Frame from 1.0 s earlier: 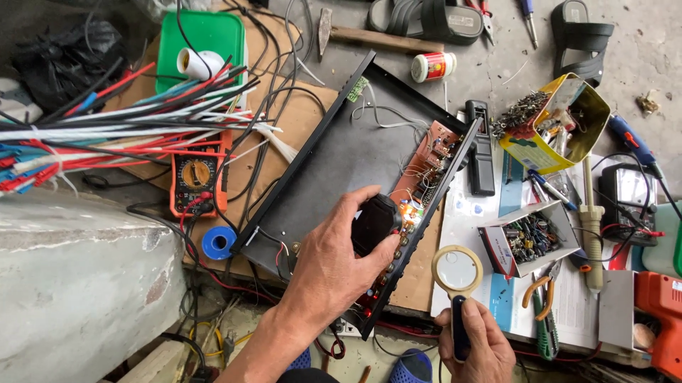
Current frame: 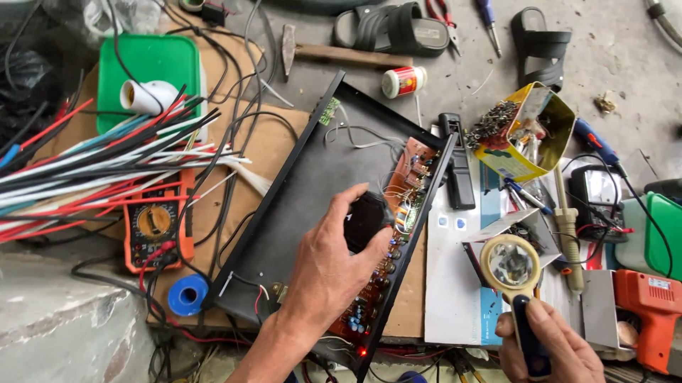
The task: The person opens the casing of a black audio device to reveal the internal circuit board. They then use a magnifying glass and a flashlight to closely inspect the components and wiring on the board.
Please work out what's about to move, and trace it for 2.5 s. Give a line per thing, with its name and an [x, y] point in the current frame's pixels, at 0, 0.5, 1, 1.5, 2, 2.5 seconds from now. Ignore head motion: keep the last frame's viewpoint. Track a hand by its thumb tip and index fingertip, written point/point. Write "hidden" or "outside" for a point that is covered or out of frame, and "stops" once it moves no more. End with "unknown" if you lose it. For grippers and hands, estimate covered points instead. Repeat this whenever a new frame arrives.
black flashlight: [365, 221] [368, 209] [391, 222] [467, 286] [466, 332] [425, 282]
magnifying glass with cream rim and dark handle: [518, 295] [499, 294] [520, 298] outside outside outside
left hand: [388, 235]/[369, 189] [392, 218]/[365, 178] [419, 238]/[392, 182] [507, 317]/[468, 234] [518, 360]/[445, 279] [470, 281]/[400, 200]
right hand: [533, 309]/[512, 304] [510, 306]/[492, 303] [536, 307]/[514, 305] outside outside/[680, 370] outside/[662, 344]

